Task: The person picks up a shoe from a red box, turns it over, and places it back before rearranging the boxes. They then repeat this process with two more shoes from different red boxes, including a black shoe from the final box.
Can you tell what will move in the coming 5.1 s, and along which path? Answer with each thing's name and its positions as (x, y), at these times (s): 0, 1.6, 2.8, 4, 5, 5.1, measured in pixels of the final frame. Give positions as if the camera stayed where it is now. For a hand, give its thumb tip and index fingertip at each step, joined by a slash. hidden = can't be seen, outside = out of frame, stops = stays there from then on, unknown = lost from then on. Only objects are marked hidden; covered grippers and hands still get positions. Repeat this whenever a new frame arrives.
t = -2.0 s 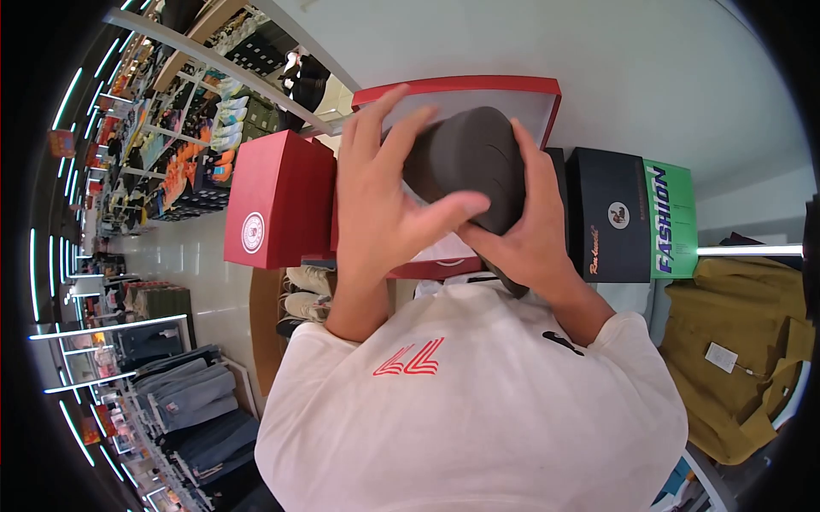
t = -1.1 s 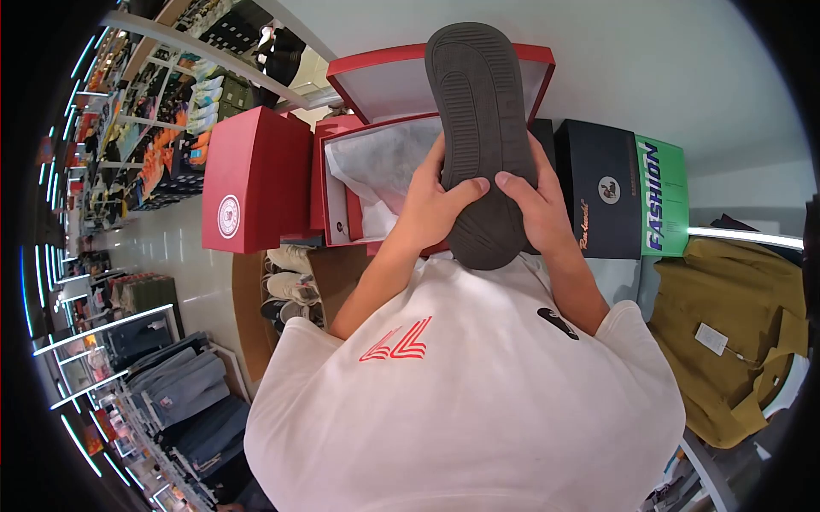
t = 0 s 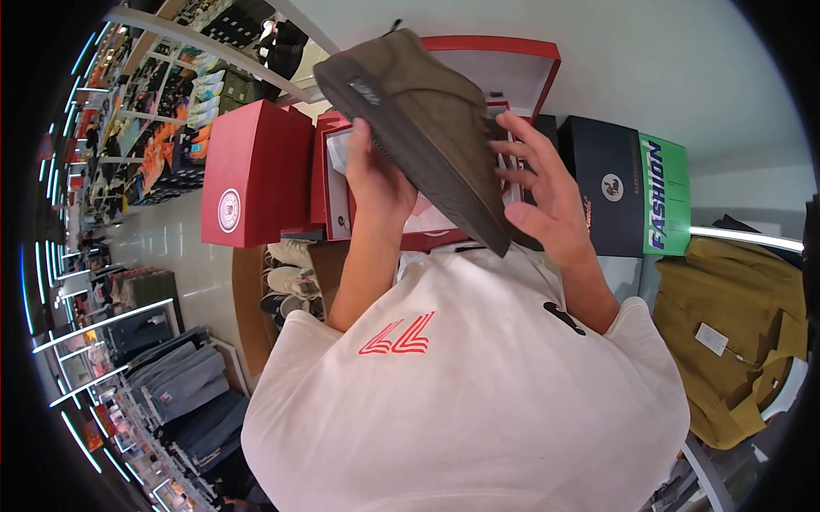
brown lace-up shoe: (423, 131) (416, 158) (425, 190) (422, 200) stops
red shoe box: (429, 211) (429, 211) (429, 211) (429, 211) (429, 211) (411, 168)
left hand: (352, 119)/(391, 93) (274, 138)/(329, 94) (358, 212)/(355, 204) (390, 231)/(377, 161) (349, 73)/(321, 69) (344, 58)/(326, 61)
right hand: (500, 212)/(509, 120) (501, 216)/(503, 152) (505, 210)/(520, 175) (497, 226)/(463, 172) (550, 56)/(558, 54) (545, 56)/(547, 55)

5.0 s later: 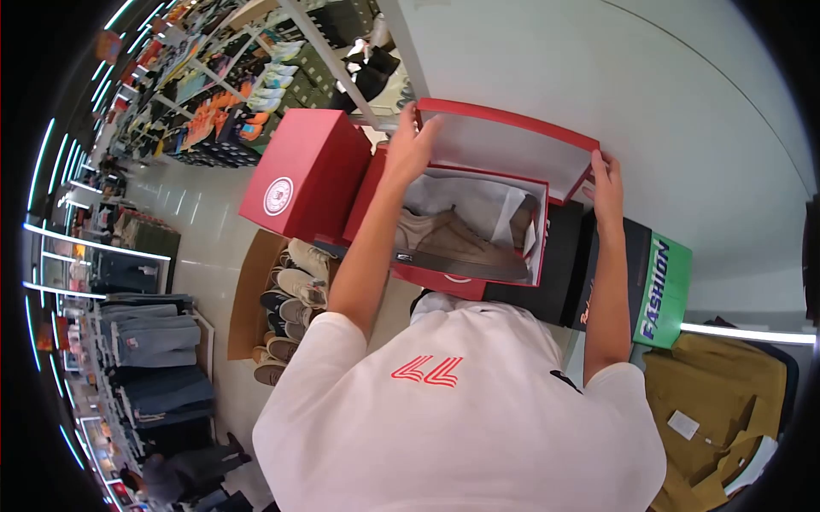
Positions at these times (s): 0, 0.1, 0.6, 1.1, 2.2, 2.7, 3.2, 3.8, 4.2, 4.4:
red shoe box: (474, 211) (474, 212) (454, 211) (459, 222) (481, 219) (481, 219) (481, 219) (481, 219) (466, 211) (465, 214)
red shoe box: (368, 192) (368, 192) (368, 192) (368, 192) (379, 210) (372, 249) (338, 312) (325, 332) (520, 329) (547, 299)
left hand: (436, 120)/(410, 106) (435, 104)/(415, 100) (362, 226)/(353, 220) (368, 243)/(366, 235) (362, 231)/(354, 230) (341, 276)/(346, 272) (318, 351)/(332, 326) (259, 315)/(304, 279) (388, 207)/(397, 205) (400, 201)/(410, 198)
right hand: (594, 152)/(601, 151) (591, 151)/(591, 150) (539, 253)/(554, 229) (533, 263)/(539, 246) (390, 255)/(412, 254) (393, 290)/(408, 282) (366, 361)/(390, 333) (378, 393)/(416, 349) (556, 392)/(559, 356) (587, 356)/(581, 324)

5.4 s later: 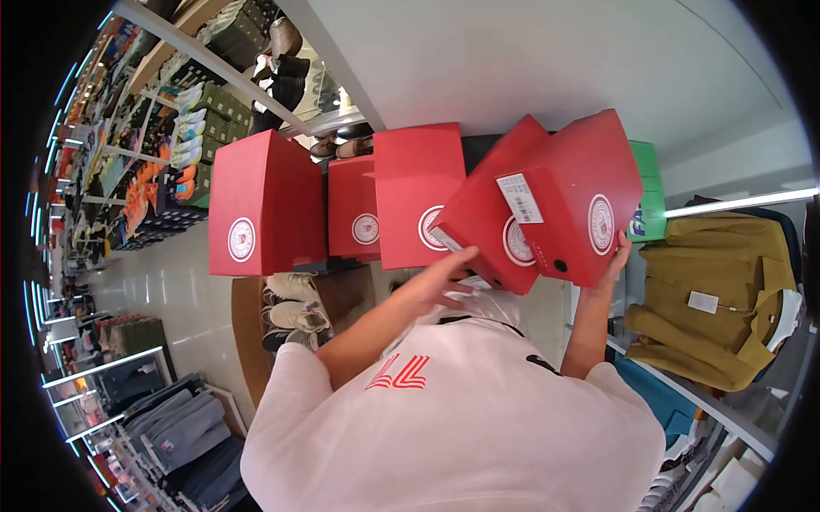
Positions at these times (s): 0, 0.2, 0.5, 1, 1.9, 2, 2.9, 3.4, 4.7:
red shoe box: (487, 211) (484, 203) (497, 190) (513, 165) (529, 230) stops
red shoe box: (573, 198) (560, 204) (561, 204) (583, 206) (448, 174) (450, 174) (437, 145) (502, 127) (502, 127)
brown lace-up shoe: hidden hidden hidden hidden hidden hidden (392, 148) (392, 148) (444, 113)
white tissue paper: hidden hidden hidden hidden hidden hidden (457, 168) (451, 163) (496, 128)
left hand: (467, 243)/(465, 255) (434, 203)/(431, 208) (484, 239)/(465, 216) (512, 221)/(495, 216) (371, 175)/(382, 176) (372, 173)/(381, 177) (333, 118)/(344, 118) (408, 165)/(405, 157) (390, 144)/(394, 133)
right hand: (623, 232)/(604, 212) (616, 235)/(596, 218) (621, 239)/(598, 224) (637, 240)/(617, 225) (545, 218)/(538, 214) (552, 202)/(550, 194) (518, 108)/(527, 91) (476, 154)/(472, 142) (505, 158)/(497, 108)

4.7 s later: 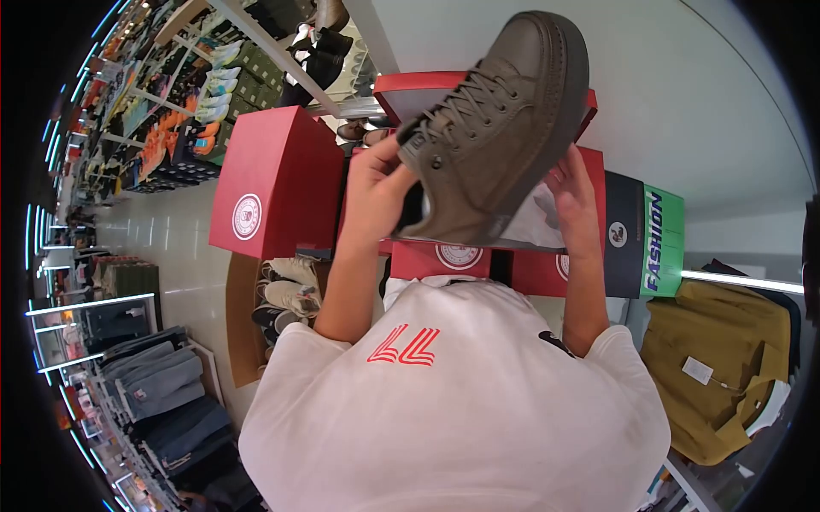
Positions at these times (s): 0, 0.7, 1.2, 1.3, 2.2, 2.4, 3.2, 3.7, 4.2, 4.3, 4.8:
brown lace-up shoe: (493, 134) (495, 204) (491, 205) (490, 205) (518, 210) (506, 193) (440, 183) (443, 184) (472, 175) (480, 176) (469, 190)
left hand: (424, 156)/(432, 144) (487, 175)/(468, 105) (497, 139)/(499, 124) (497, 138)/(498, 124) (485, 253)/(497, 208) (491, 242)/(493, 193) (302, 167)/(335, 137) (305, 164)/(339, 136) (371, 160)/(352, 136) (409, 178)/(357, 138) (445, 198)/(404, 140)
right hand: (549, 201)/(549, 140) (531, 230)/(490, 182) (538, 197)/(490, 166) (533, 177)/(495, 149) (579, 120)/(542, 110) (575, 123)/(525, 105) (524, 207)/(531, 155) (529, 199)/(530, 161) (579, 210)/(571, 148) (574, 218)/(575, 156) (538, 260)/(571, 175)

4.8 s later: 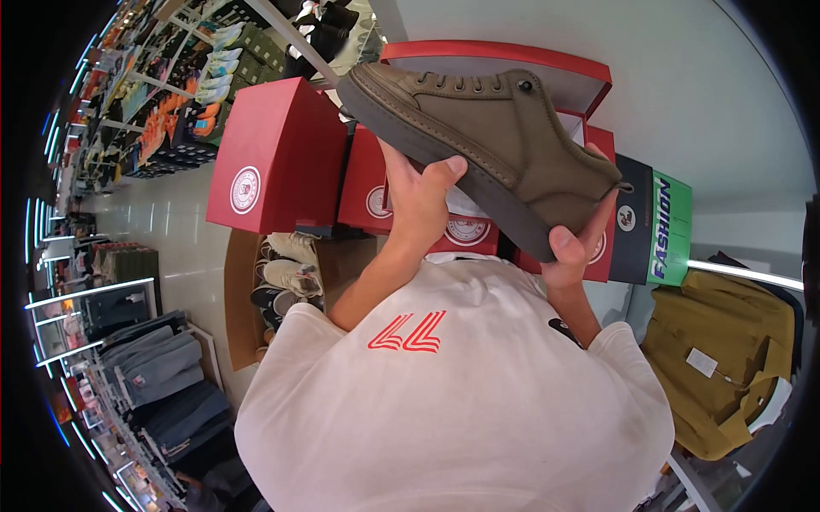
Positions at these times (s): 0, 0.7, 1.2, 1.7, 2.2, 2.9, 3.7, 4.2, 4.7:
brown lace-up shoe: (484, 151) (512, 195) (488, 210) (493, 208) (486, 209) (489, 206) (506, 209) (511, 212) (504, 205)
left hand: (458, 159)/(414, 102) (478, 150)/(496, 143) (463, 207)/(474, 134) (466, 181)/(482, 154) (454, 155)/(462, 146) (482, 153)/(482, 147) (477, 189)/(501, 181) (484, 204)/(484, 200) (472, 182)/(483, 151)
right hand: (559, 226)/(589, 144) (533, 191)/(551, 186) (488, 226)/(509, 226) (496, 178)/(506, 163) (499, 145)/(505, 151) (502, 162)/(509, 158) (531, 188)/(530, 177) (543, 190)/(534, 185) (537, 183)/(531, 180)

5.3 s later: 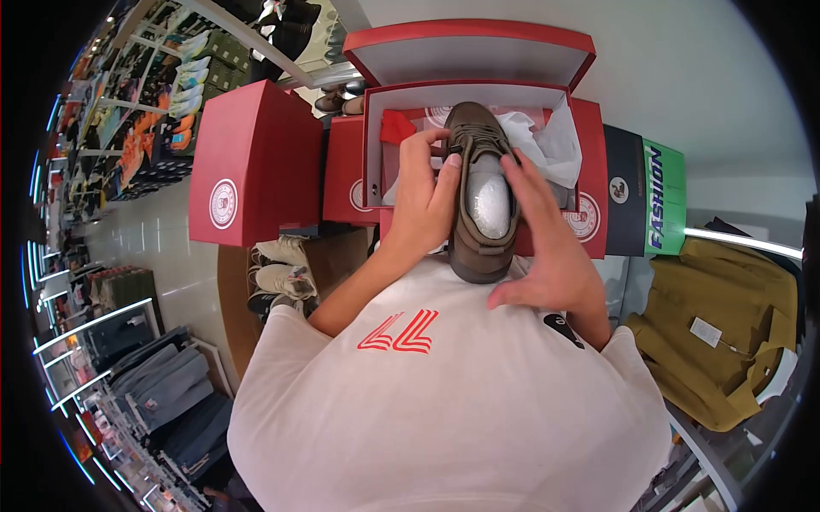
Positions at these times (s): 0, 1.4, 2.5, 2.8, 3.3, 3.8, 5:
red shoe box: (468, 109) (468, 109) (468, 109) (468, 109) (473, 132) (477, 153) (427, 189)
brown lace-up shoe: (482, 192) (423, 64) (374, 147) (393, 205) (393, 205) (393, 205) hidden
white tissue paper: (545, 143) (545, 143) (494, 177) (505, 171) (502, 173) (491, 193) hidden
left hand: (458, 160)/(448, 133) (515, 199)/(491, 144) (483, 216)/(478, 182) (383, 126)/(364, 108) (386, 42)/(353, 27) (358, 127)/(342, 117) (423, 305)/(415, 269)
right hand: (483, 272)/(512, 161) (516, 153)/(574, 77) (477, 136)/(455, 120) (562, 83)/(566, 75) (551, 114)/(563, 97) (613, 152)/(617, 132) (478, 94)/(488, 84)

